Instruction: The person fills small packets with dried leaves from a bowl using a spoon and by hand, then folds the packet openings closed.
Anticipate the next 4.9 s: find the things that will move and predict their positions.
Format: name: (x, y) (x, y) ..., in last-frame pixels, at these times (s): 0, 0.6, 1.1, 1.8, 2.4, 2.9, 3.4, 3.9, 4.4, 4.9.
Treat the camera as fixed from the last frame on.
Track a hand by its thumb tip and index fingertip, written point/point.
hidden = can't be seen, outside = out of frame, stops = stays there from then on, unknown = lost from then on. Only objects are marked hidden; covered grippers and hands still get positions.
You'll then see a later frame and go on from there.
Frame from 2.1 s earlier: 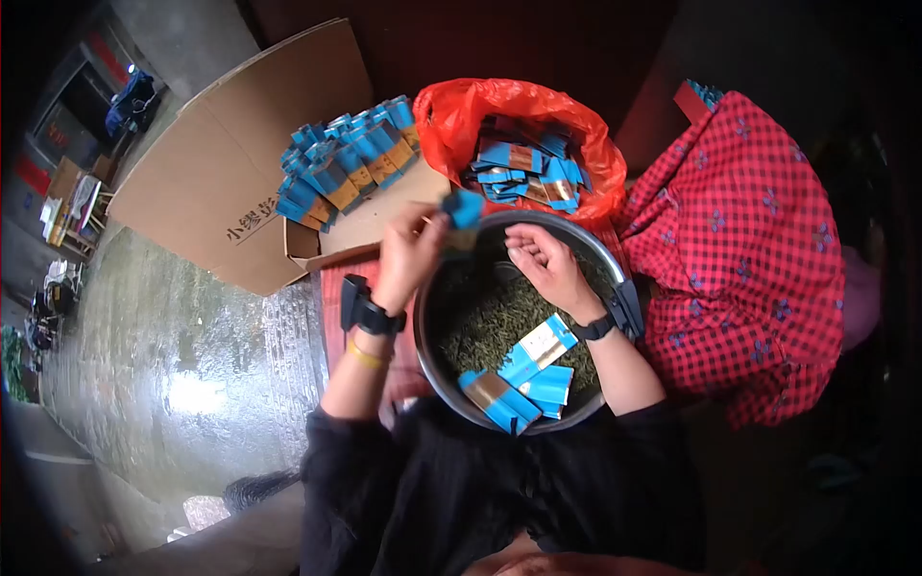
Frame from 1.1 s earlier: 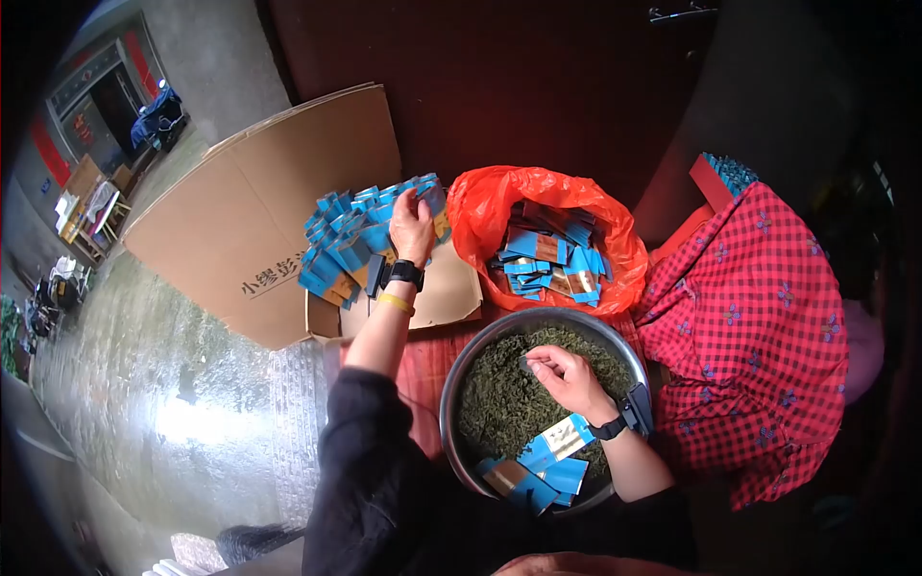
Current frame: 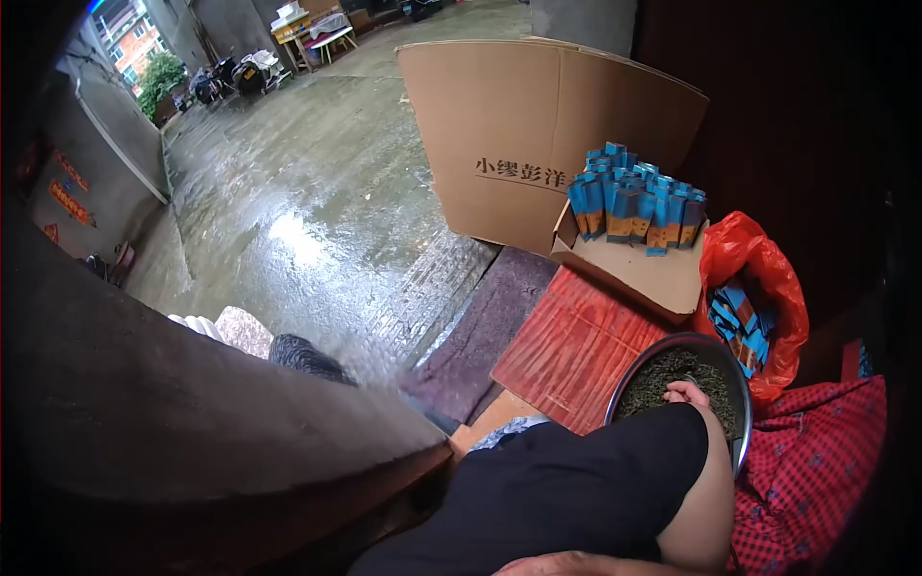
blue and gold packet: (667, 463) (667, 463) (667, 463) (667, 463) (651, 485) (694, 430) (701, 426) (705, 417) (701, 411) (698, 426)
left hand: (717, 434)/(722, 420) (720, 460)/(724, 450) (731, 477)/(730, 472) (672, 415)/(675, 413) (582, 471)/(618, 486) (681, 407)/(677, 412) (683, 415)/(679, 419) (677, 407)/(697, 383) (675, 402)/(693, 374) (674, 432)/(692, 393)
right hand: (672, 394)/(668, 388) (671, 393)/(667, 387) (671, 395)/(667, 389) (707, 375)/(704, 368) (707, 386)/(706, 378) (717, 381)/(707, 380) (705, 395)/(698, 397) (710, 390)/(697, 381) (702, 396)/(693, 376) (688, 404)/(689, 380)

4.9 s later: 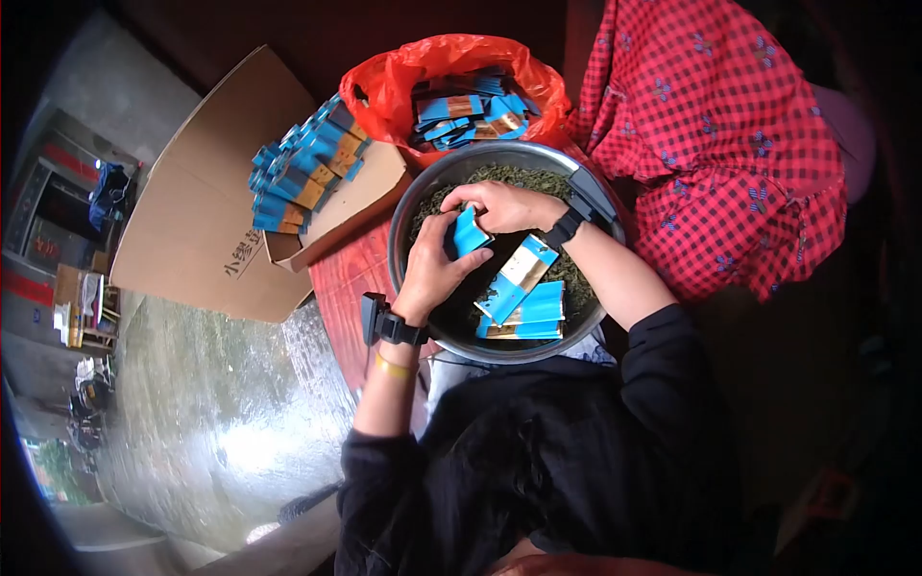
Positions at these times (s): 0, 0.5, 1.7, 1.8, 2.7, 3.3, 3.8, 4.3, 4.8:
blue and gold packet: (465, 236) (437, 222) stops
small metal spoon: hidden (482, 205) (463, 201) (463, 194) (486, 200) (477, 169) (475, 191) (479, 178) (453, 194)
left hand: (486, 256)/(459, 215) (459, 227)/(429, 206) (451, 224)/(428, 209) (451, 225)/(427, 208) (458, 230)/(426, 209) stops
right hand: (470, 225)/(446, 212) (499, 194)/(501, 185) (460, 198)/(469, 203) (460, 192)/(468, 202) (471, 171)/(485, 172) (484, 139)/(482, 155) (471, 165)/(481, 167) (481, 145)/(482, 164) (461, 180)/(466, 175)

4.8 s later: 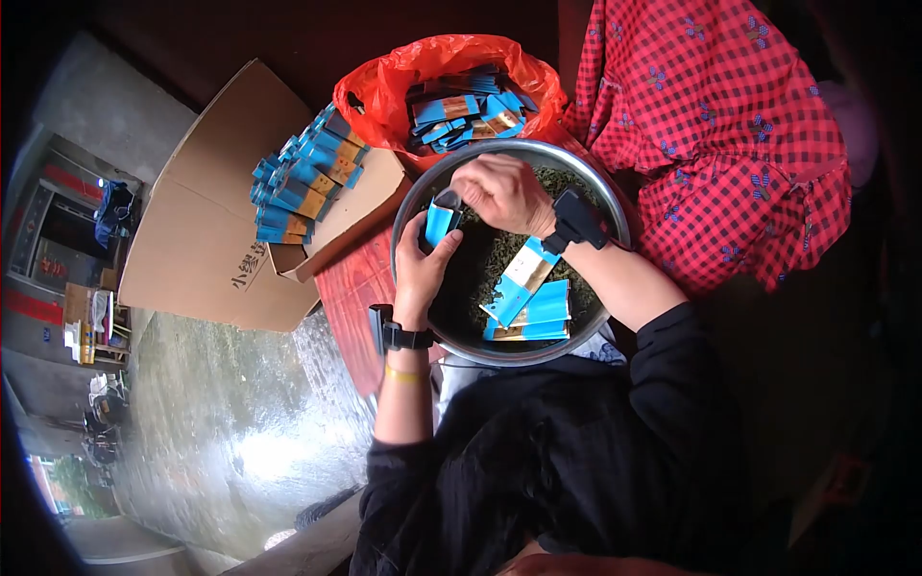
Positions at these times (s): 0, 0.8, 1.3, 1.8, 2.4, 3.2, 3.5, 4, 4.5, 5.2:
blue and gold packet: (441, 223) (421, 222) (450, 234) (461, 231) (449, 232) (457, 251) (456, 257) (412, 222) (261, 226) (275, 218)
small metal spoon: (449, 199) (476, 218) (476, 218) (476, 218) (476, 218) hidden hidden hidden hidden (472, 212)
left hand: (459, 233)/(432, 214) (441, 223)/(427, 213) (467, 239)/(466, 235) (480, 247)/(472, 243) (450, 227)/(454, 228) (445, 229)/(455, 233) (439, 223)/(454, 237) (408, 215)/(419, 217) (278, 219)/(282, 224) (331, 192)/(333, 184)
right hand: (457, 184)/(462, 178) (469, 188)/(462, 175) (453, 217)/(455, 206) (460, 237)/(464, 227) (455, 201)/(452, 193) (453, 214)/(469, 215) (451, 210)/(469, 214) (466, 199)/(463, 197) (460, 225)/(461, 227) (490, 207)/(490, 205)

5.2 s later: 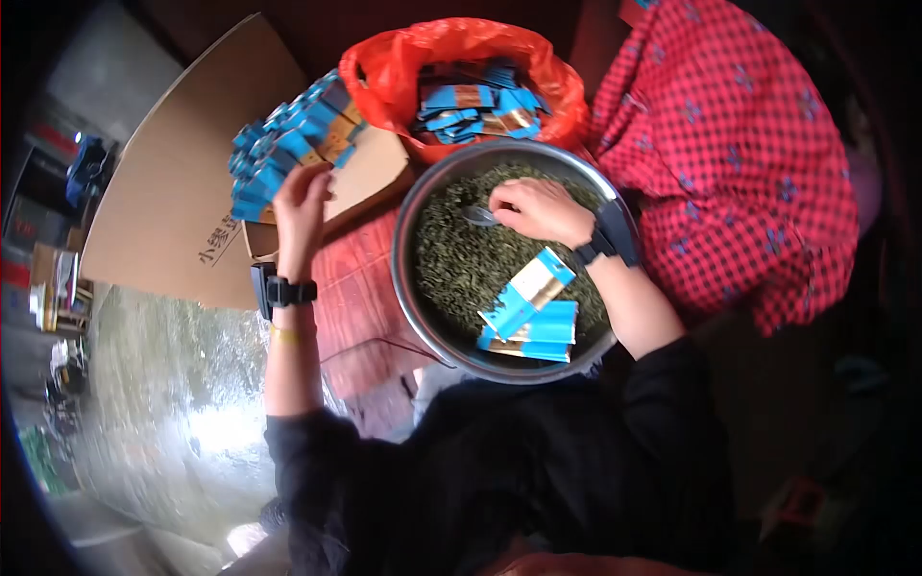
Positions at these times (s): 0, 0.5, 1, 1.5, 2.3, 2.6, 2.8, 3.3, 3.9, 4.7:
blue and gold packet: (529, 292) (546, 288) (498, 283) (543, 299) (535, 306) (510, 276) (501, 273) (472, 278) (463, 278) (462, 256)
left hand: (327, 173)/(330, 164) (533, 320)/(533, 263) (491, 286)/(491, 244) (495, 279)/(487, 258) (519, 335)/(513, 305) (492, 286)/(486, 282) (485, 268)/(480, 257) (458, 244)/(448, 220) (460, 251)/(441, 215) (485, 263)/(443, 214)
right hand: (502, 213)/(501, 210) (501, 224)/(494, 213) (481, 235)/(481, 222) (494, 255)/(489, 243) (494, 253)/(490, 243) (493, 265)/(485, 258) (500, 269)/(496, 264) (475, 247)/(469, 239) (474, 243)/(481, 254) (472, 231)/(481, 248)

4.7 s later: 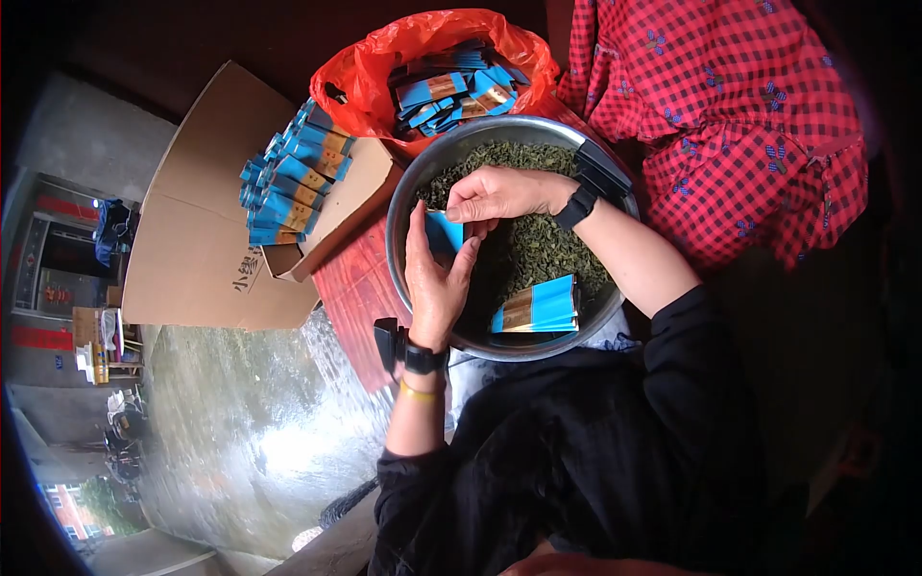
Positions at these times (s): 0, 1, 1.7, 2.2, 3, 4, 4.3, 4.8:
blue and gold packet: (447, 239) (456, 251) (455, 252) (479, 254) (470, 247) (438, 242) stops
left hand: (470, 241)/(419, 203) (486, 250)/(432, 202) (491, 250)/(434, 207) (505, 263)/(456, 208) (494, 255)/(455, 211) (468, 239)/(429, 218) stops
right hand: (446, 213)/(464, 228) (451, 230)/(459, 242) (457, 230)/(454, 238) (486, 241)/(481, 243) (477, 240)/(478, 241) (492, 208)/(502, 204) (490, 200)/(493, 191) (456, 183)/(457, 178)

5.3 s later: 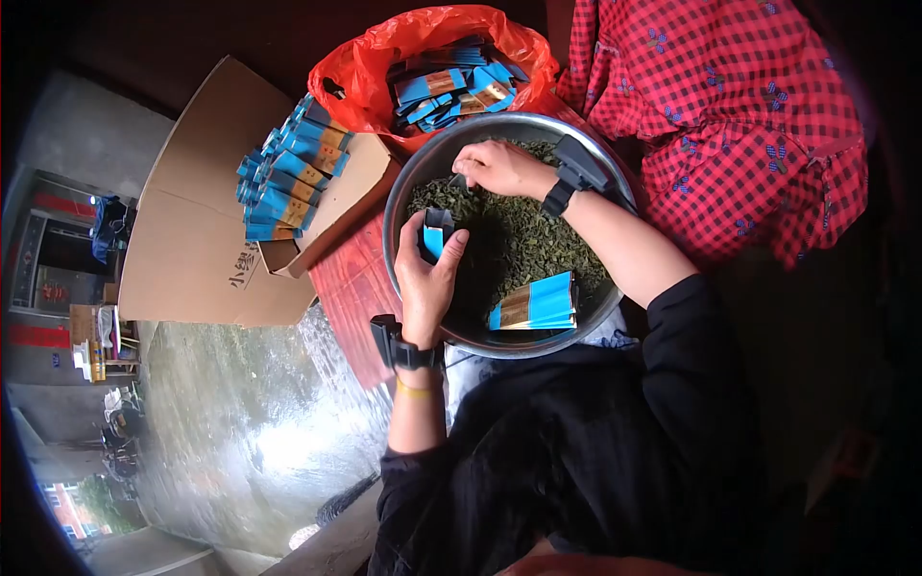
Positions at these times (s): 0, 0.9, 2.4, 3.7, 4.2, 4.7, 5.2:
small metal spoon: (460, 180) (438, 192) hidden (442, 202) (465, 174) hidden hidden
left hand: (464, 234)/(425, 213) (466, 232)/(422, 211) (467, 234)/(426, 211) (469, 235)/(427, 210) (464, 233)/(424, 211) (464, 238)/(426, 204) (431, 227)/(443, 227)
right hand: (459, 165)/(460, 171) (453, 182)/(455, 176) (436, 217)/(446, 210) (448, 183)/(455, 176) (464, 147)/(475, 148) (461, 221)/(455, 207) (458, 247)/(459, 235)

